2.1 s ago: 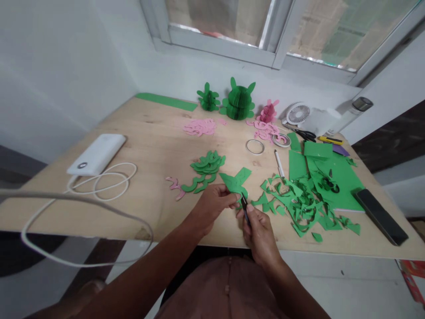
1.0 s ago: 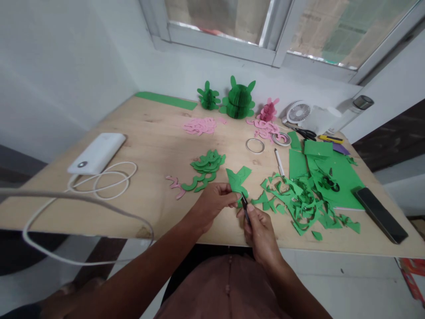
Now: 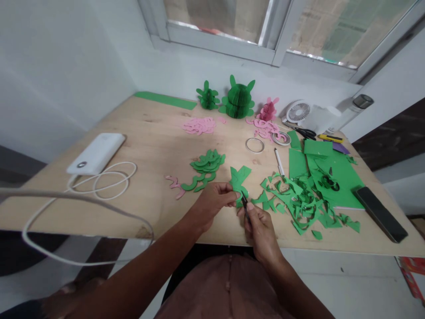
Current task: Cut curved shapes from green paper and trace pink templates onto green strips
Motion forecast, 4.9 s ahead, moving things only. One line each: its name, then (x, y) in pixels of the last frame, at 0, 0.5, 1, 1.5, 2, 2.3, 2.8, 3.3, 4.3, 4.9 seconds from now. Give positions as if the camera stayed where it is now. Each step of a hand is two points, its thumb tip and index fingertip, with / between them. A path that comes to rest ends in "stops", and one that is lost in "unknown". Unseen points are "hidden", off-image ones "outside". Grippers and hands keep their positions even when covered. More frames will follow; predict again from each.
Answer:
curved green paper piece: (237, 183) (238, 184) (240, 185) (240, 185) (242, 187) (242, 186) (242, 188) (244, 186) (249, 192) (249, 192)

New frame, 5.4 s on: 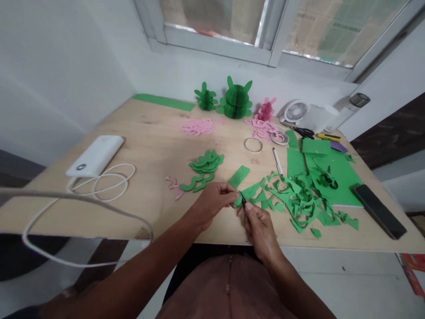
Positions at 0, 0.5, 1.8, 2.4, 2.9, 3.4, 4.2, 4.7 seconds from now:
small thread snips: (244, 204) (261, 208) (269, 201) (255, 202) (265, 192) (266, 192) (262, 195) (261, 197)
curved green paper piece: (249, 192) (244, 201) (247, 193) (243, 192) (243, 193) (244, 192) (244, 194) (231, 190)
left hand: (241, 196)/(240, 200) (217, 184)/(221, 180) (240, 203)/(234, 206) (242, 197)/(240, 196) (233, 195)/(237, 197) (231, 198)/(237, 194) (240, 202)/(243, 196) (226, 189)/(222, 188)
right hand: (246, 203)/(239, 219) (266, 201)/(252, 211) (259, 205)/(256, 201) (242, 206)/(245, 213) (258, 194)/(252, 202) (254, 196)/(257, 206) (251, 199)/(252, 209) (251, 201)/(248, 198)

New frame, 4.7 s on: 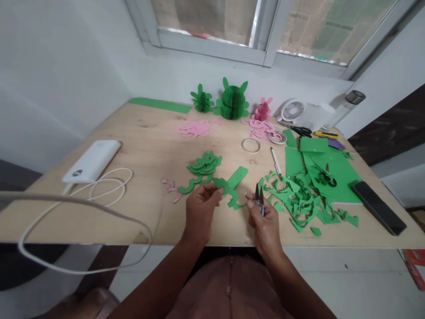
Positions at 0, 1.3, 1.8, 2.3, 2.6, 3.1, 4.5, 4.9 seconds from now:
small thread snips: (260, 198) (245, 206) (245, 203) stops
curved green paper piece: (229, 191) (242, 178) (248, 181) (249, 181) (249, 181) (249, 182) (251, 188) (252, 188)
left hand: (224, 190)/(220, 189) (232, 191)/(225, 191) (240, 191)/(234, 191) (241, 190)/(234, 190) (241, 190)/(234, 190) (241, 191)/(234, 190) (241, 192)/(234, 193) (244, 194)/(239, 194)
right hand: (249, 201)/(246, 199) (249, 202)/(239, 218) (249, 200)/(240, 214) (249, 199)/(243, 216) (249, 199)/(245, 217) (249, 199)/(242, 215) (248, 199)/(244, 218) (248, 199)/(246, 220)

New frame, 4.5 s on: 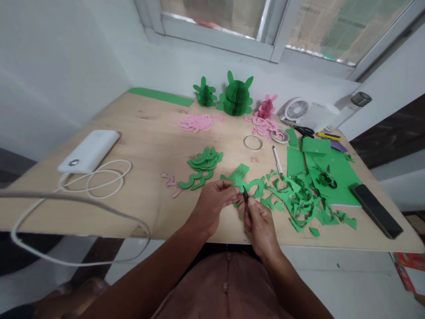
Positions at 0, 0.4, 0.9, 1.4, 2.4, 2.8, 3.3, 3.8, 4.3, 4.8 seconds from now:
curved green paper piece: (254, 186) (254, 187) (254, 188) (251, 192) (247, 196) (246, 197) (245, 197) (238, 196) stops
right hand: (250, 198)/(244, 216) (250, 198)/(247, 218) (249, 198)/(244, 216) (248, 198)/(238, 212) (246, 199)/(237, 214) stops

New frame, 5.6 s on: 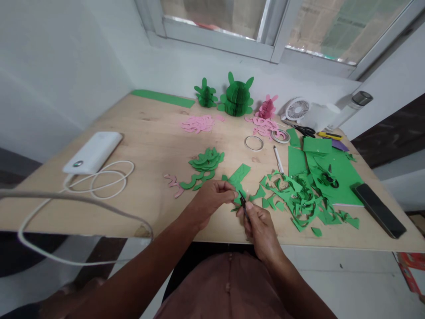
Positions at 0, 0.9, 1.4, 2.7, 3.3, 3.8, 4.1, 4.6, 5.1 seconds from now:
small thread snips: (244, 205) (245, 204) (245, 204) (264, 196) (267, 200) (274, 200) (271, 200) (272, 199) (275, 198)
curved green paper piece: (239, 198) (241, 198) (241, 198) (244, 204) (250, 197) (258, 195) (255, 197) stops
left hand: (238, 196)/(238, 197) (242, 198)/(239, 203) (242, 198)/(239, 204) (242, 195)/(236, 196) (240, 191)/(238, 193) (248, 188)/(248, 193) (254, 199)/(252, 204) (254, 199)/(250, 200) (252, 204)/(248, 199)
right hand: (247, 202)/(238, 218) (247, 201)/(240, 218) (248, 200)/(240, 216) (253, 199)/(251, 198) (255, 203)/(258, 211) (261, 205)/(264, 213) (258, 207)/(261, 213) (261, 204)/(263, 209) (264, 202)/(265, 209)

